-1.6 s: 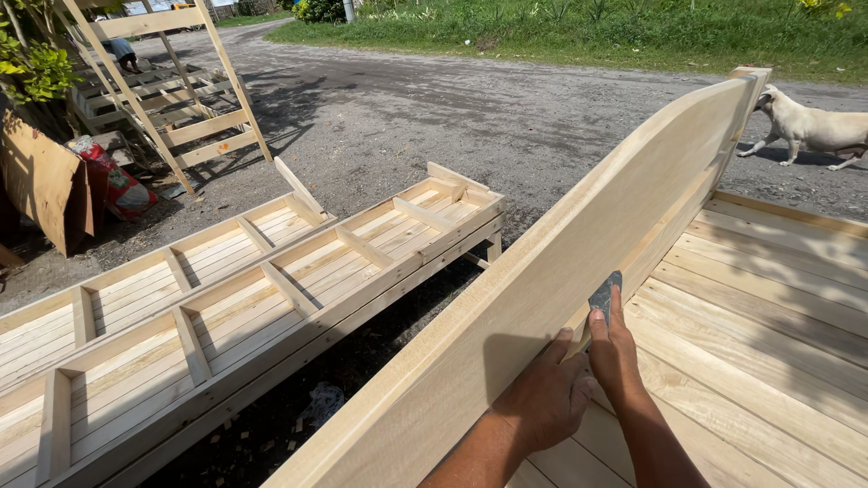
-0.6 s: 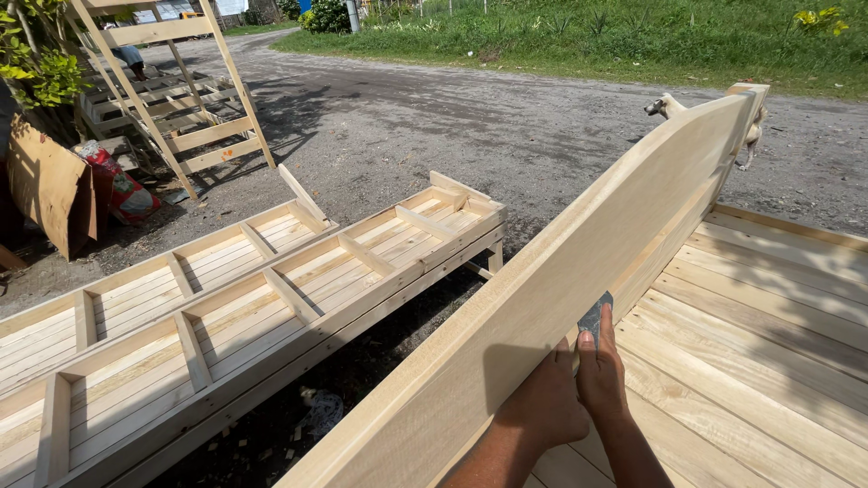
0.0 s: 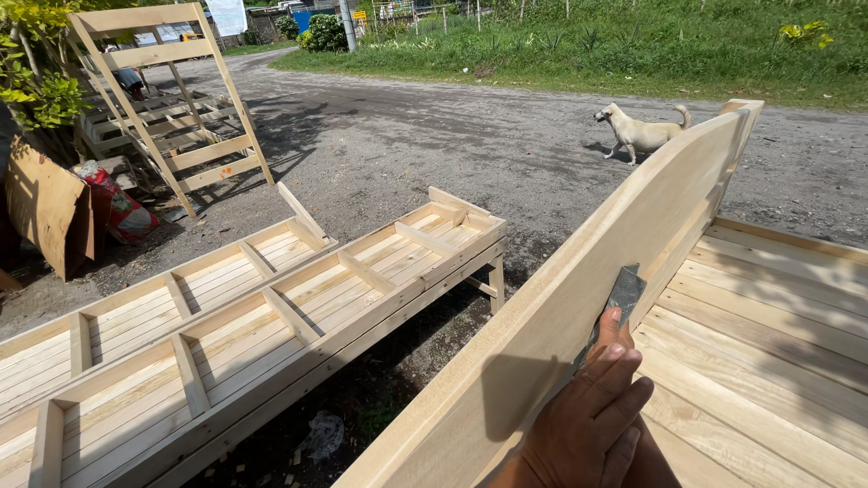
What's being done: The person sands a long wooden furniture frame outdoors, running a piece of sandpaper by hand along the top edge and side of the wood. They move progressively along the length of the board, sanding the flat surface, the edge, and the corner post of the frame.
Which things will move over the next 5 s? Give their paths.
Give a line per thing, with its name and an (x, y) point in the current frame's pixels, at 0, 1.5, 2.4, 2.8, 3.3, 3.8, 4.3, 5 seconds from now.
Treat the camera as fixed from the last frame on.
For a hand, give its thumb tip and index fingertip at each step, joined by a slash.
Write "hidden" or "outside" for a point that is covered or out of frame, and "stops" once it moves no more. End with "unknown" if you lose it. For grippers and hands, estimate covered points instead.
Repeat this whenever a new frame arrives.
dark gray sandpaper sheet: (621, 298) (591, 199) (479, 317) (444, 350) (395, 406) (364, 446) outside (428, 469)
left hand: (629, 427)/(635, 389) (611, 458)/(588, 382) outside/(493, 421) outside/(423, 444) outside/(210, 414) (199, 454)/(225, 396) (273, 483)/(292, 437) outside/(301, 444)
right hand: (626, 290)/(604, 286) (599, 240)/(613, 190) (482, 387)/(468, 317) (408, 417)/(408, 348) (354, 474)/(351, 413) outside/(343, 433) outside/(324, 469) outside/(394, 459)

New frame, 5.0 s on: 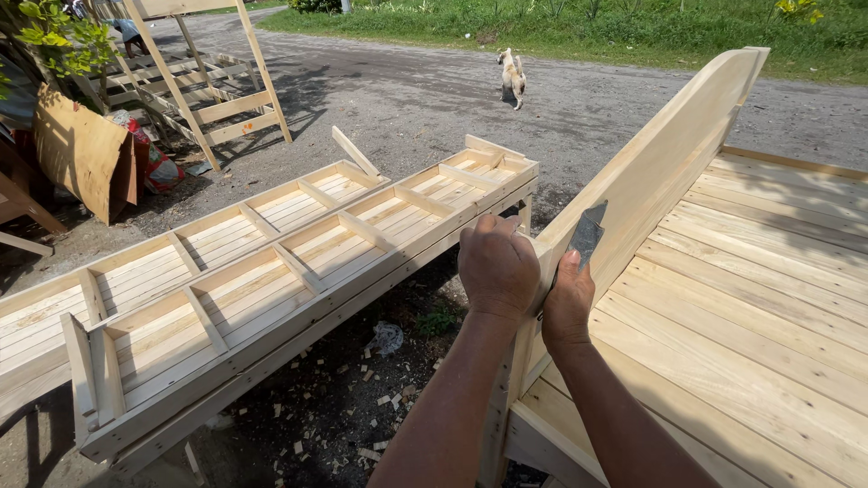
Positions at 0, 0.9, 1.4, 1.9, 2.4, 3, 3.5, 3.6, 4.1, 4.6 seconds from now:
dark gray sandpaper sheet: (583, 240) (542, 272) (523, 184) (493, 245) (488, 243) (465, 238) (460, 219) (460, 219) (478, 239) (485, 253)
left hand: (514, 236)/(514, 221) (494, 216)/(495, 194) (531, 233)/(513, 196) (517, 288)/(487, 232) (517, 288)/(501, 240) (531, 227)/(479, 207) (483, 220)/(450, 197) (479, 230)/(449, 202) (500, 258)/(494, 225) (508, 276)/(504, 241)
right hand: (574, 255)/(552, 247) (549, 297)/(524, 254) (574, 186)/(535, 179) (506, 198)/(504, 208) (501, 202)/(500, 210) (497, 210)/(488, 209) (488, 204)/(489, 214) (485, 207)/(491, 220) (489, 205)/(492, 210) (514, 188)/(506, 196)

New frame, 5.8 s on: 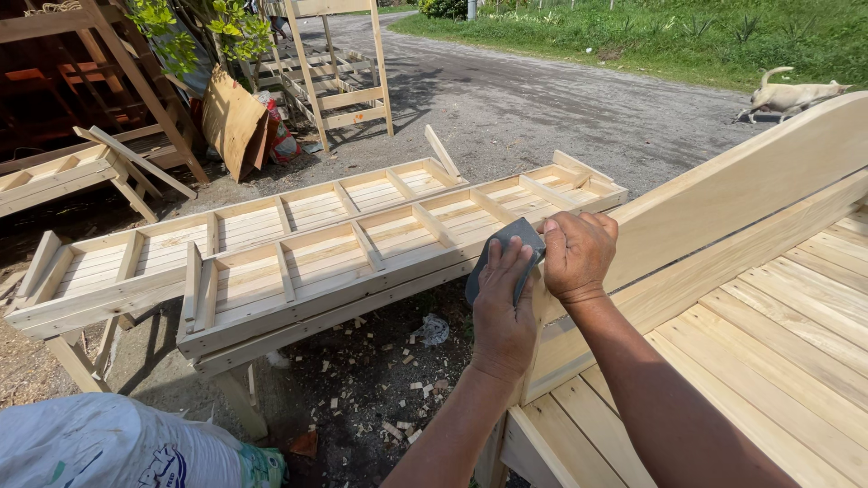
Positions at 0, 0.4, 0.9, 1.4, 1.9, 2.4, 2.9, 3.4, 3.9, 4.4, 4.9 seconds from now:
dark gray sandpaper sheet: (506, 256) (503, 248) (508, 259) (505, 256) (493, 242) (484, 247) (486, 275) (488, 261) (476, 246) (490, 228) (474, 219)
left hand: (525, 277)/(525, 249) (520, 269)/(519, 241) (520, 289)/(520, 256) (517, 286)/(514, 251) (507, 266)/(504, 233) (500, 263)/(488, 233) (505, 286)/(488, 257) (508, 274)/(490, 241) (494, 257)/(481, 231) (505, 234)/(494, 204) (392, 277)/(416, 230)
right hand: (550, 222)/(542, 234) (550, 221)/(543, 231) (551, 221)/(543, 232) (551, 222)/(542, 231) (551, 223)/(543, 231) (553, 222)/(544, 230) (553, 224)/(545, 231) (551, 224)/(544, 234) (555, 226)/(545, 236) (536, 230)/(536, 203) (524, 186)/(521, 193)

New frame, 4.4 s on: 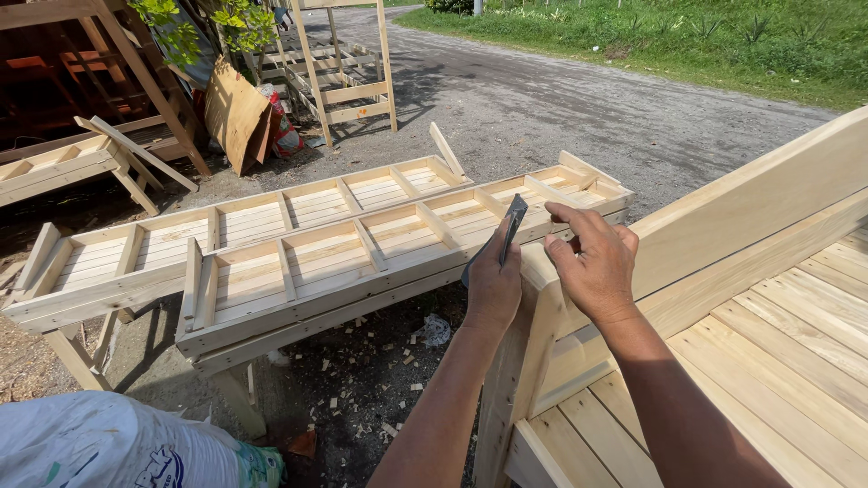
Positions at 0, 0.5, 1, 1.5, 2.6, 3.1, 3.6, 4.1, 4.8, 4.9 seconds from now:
dark gray sandpaper sheet: (500, 236) (484, 226) (464, 224) (492, 254) (518, 274) (500, 253) (504, 249) (495, 259) (503, 308) (509, 306)
left hand: (515, 242)/(505, 210) (399, 287)/(424, 235) (472, 240)/(453, 221) (525, 255)/(506, 236) (525, 292)/(537, 260) (517, 279)/(519, 244) (518, 275)/(509, 235) (515, 277)/(506, 242) (523, 315)/(497, 282) (532, 319)/(504, 285)
right hand: (549, 240)/(550, 212) (538, 193)/(533, 201) (551, 195)/(547, 185) (564, 192)/(547, 186) (554, 208)/(558, 225) (572, 198)/(563, 209) stops

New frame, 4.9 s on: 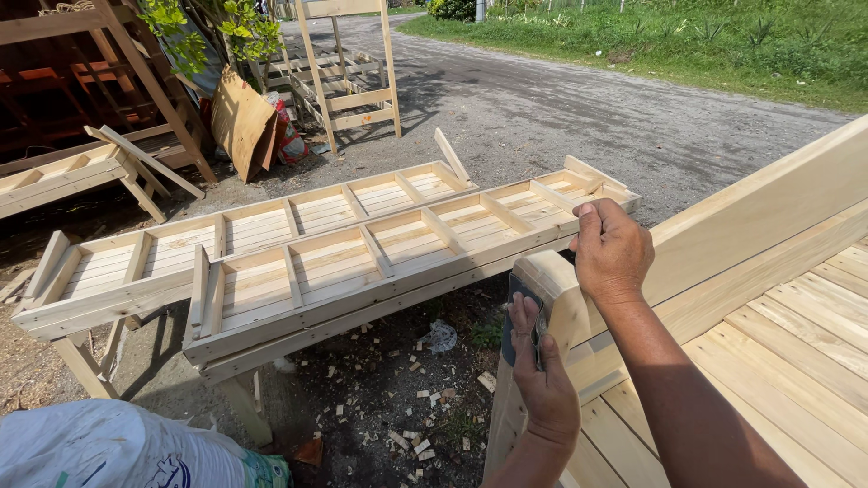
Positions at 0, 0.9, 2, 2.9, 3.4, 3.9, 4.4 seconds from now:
dark gray sandpaper sheet: (521, 314) (508, 275) (511, 266) (514, 273) (525, 313) (531, 337) (503, 352)
left hand: (545, 328)/(515, 293) (536, 288)/(545, 249) (569, 275)/(578, 257) (558, 282)/(575, 250) (550, 341)/(543, 301) (556, 347)/(548, 306) (514, 348)/(495, 319)
right hand: (586, 205)/(576, 215) (584, 205)/(576, 215) (628, 202)/(609, 203) (621, 202)/(603, 204) stops

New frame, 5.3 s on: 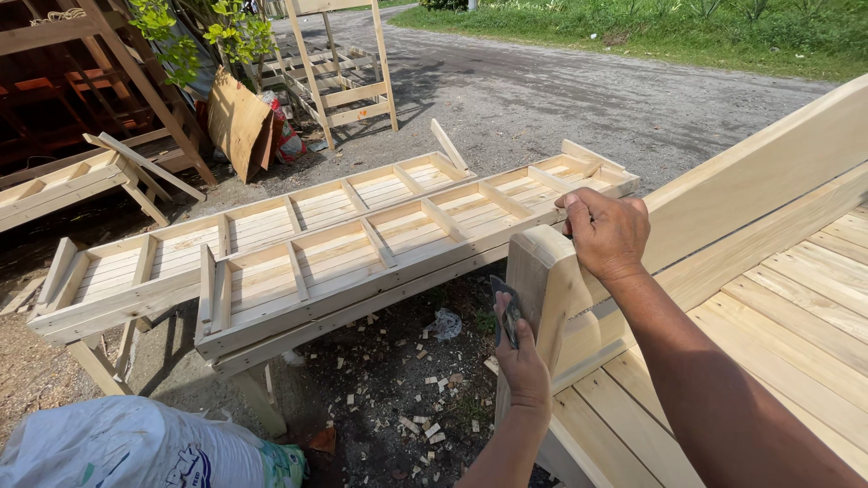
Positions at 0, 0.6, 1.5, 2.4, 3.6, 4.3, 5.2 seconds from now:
dark gray sandpaper sheet: (505, 309) (503, 314) (520, 334) (520, 316) (499, 279) (501, 281) (492, 279)
left hand: (517, 300)/(498, 273) (515, 287)/(518, 272) (543, 313)/(512, 284) (548, 303)/(515, 274) (513, 280)/(496, 264) (513, 285)/(498, 262) (510, 287)/(502, 271)
right hand: (569, 198)/(559, 208) (565, 228)/(549, 227) (553, 233)/(539, 224) (554, 223)/(528, 223) (547, 233)/(528, 221) stops

